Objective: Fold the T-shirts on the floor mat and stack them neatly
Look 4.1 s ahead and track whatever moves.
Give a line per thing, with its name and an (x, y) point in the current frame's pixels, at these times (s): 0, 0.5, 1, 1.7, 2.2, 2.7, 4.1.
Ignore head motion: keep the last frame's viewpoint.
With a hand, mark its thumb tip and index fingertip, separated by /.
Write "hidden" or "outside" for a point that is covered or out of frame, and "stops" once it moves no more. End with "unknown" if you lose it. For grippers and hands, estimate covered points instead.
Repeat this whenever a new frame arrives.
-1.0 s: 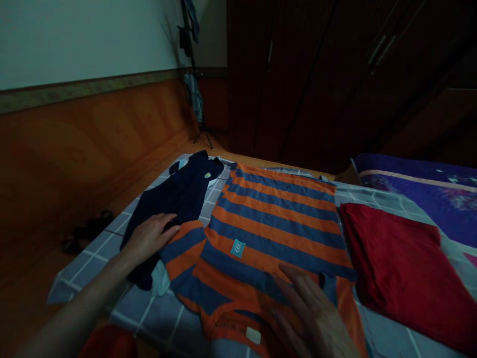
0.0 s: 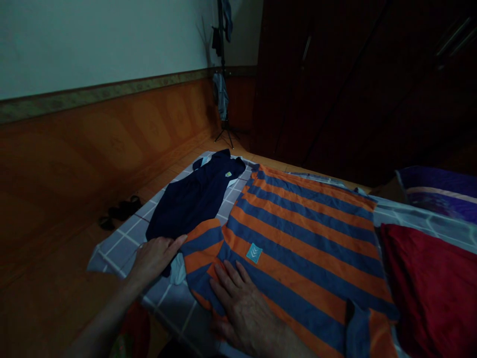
orange and blue striped T-shirt: (297, 249) (298, 250) (299, 251) (295, 249) (295, 248) (294, 244) (284, 235)
left hand: (186, 236)/(174, 257) (175, 233)/(170, 237) (201, 242)/(200, 239) (196, 284)/(207, 285) (186, 276)/(189, 282) (235, 244)/(244, 223) (260, 167)/(257, 163)
right hand: (214, 329)/(208, 280) (213, 350)/(207, 290) (212, 352)/(203, 301) (245, 242)/(244, 234) (239, 242)/(240, 244) (262, 245)/(266, 225) (373, 202)/(377, 202)

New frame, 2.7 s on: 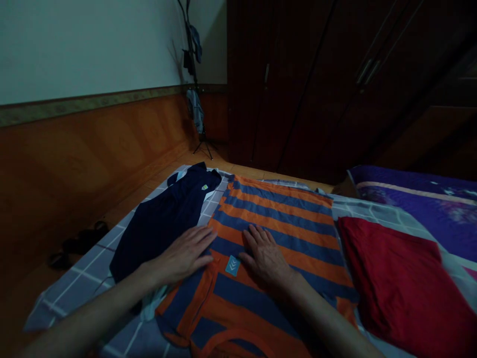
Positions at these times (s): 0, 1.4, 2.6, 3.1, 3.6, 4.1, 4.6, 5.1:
orange and blue striped T-shirt: (270, 249) (262, 243) (264, 247) (261, 247) (260, 246) (259, 247) (262, 246) (262, 252)
left hand: (212, 259)/(221, 235) (236, 177)/(233, 174) (231, 177)/(229, 180) (231, 177)/(228, 180) (231, 177)/(228, 180) (234, 179)/(230, 181) (239, 174)/(238, 173) (259, 193)/(261, 185)
right hand: (241, 255)/(244, 233) (330, 200)/(333, 199) unknown

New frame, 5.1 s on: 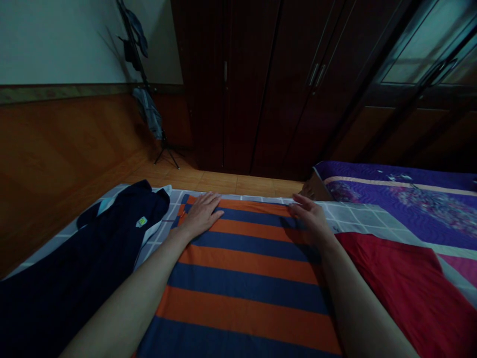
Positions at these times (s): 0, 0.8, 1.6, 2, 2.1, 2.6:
left hand: (227, 215)/(229, 201) (239, 238)/(234, 211) (143, 325)/(145, 298) (114, 342)/outside (118, 343)/(127, 325) outside/(155, 327)
right hand: (283, 205)/(284, 195) (281, 207)/(280, 203) (281, 206)/(279, 202) (281, 206)/(279, 202) (281, 206)/(279, 202) (257, 228)/(259, 215)

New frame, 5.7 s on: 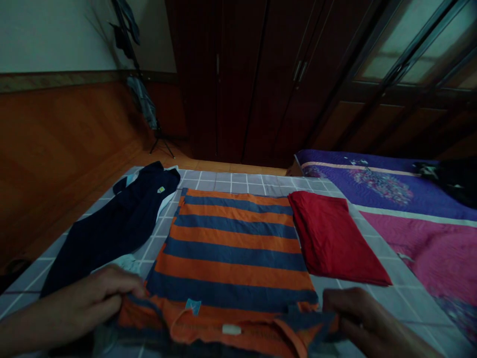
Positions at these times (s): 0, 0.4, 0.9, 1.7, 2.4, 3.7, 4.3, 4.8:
orange and blue striped T-shirt: (233, 266) (236, 233) (236, 234) (240, 232) (237, 229) (228, 248) stops
left hand: (125, 283)/(141, 285) (193, 194)/(198, 190) (191, 189)/(190, 184) (194, 201)/(197, 201) (180, 221)/(177, 219) unknown
right hand: (328, 305)/(322, 321) (285, 206)/(283, 207) (283, 200)/(280, 200) (282, 199)/(280, 192) (261, 267)/(258, 245) (295, 298)/(274, 276) (264, 259)/(272, 235) (242, 222)/(247, 206)

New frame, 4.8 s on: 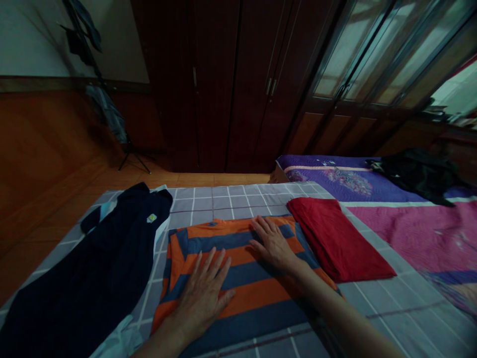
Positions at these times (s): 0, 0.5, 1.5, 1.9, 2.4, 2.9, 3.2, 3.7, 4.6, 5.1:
orange and blue striped T-shirt: (242, 275) (242, 275) (248, 270) (247, 266) (245, 266) (241, 274) (241, 274) (241, 274) (241, 274) (225, 280)
left hand: (232, 289)/(232, 258) (232, 289)/(230, 256) (207, 257)/(203, 236) (208, 259)/(205, 237) (209, 259)/(204, 237) (206, 258)/(192, 235) (207, 258)/(195, 235) (207, 259)/(195, 236) (247, 343)/(255, 296) (177, 231)/(181, 219)
right hand: (252, 240)/(253, 221) (229, 242)/(229, 223) (215, 221)/(214, 219) (218, 216)/(216, 217) (215, 217)/(215, 219) (199, 237)/(198, 220) (205, 231)/(206, 213) (268, 251)/(270, 227) (330, 298)/(339, 309) unknown

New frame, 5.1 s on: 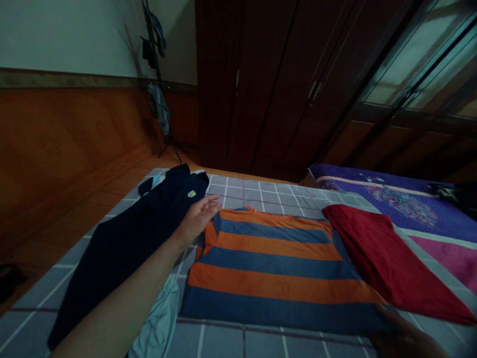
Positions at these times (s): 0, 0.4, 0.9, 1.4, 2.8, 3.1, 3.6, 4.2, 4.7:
orange and blue striped T-shirt: (261, 261) (247, 259) (234, 257) (233, 258) (234, 262) stops
left hand: (222, 204)/(222, 198) (207, 198)/(211, 203) (215, 215)/(215, 207) (213, 219)/(215, 210) (229, 241)/(233, 220) (236, 242)/(234, 220) (235, 244)/(233, 221) (236, 243)/(233, 220) (227, 230)/(227, 214)

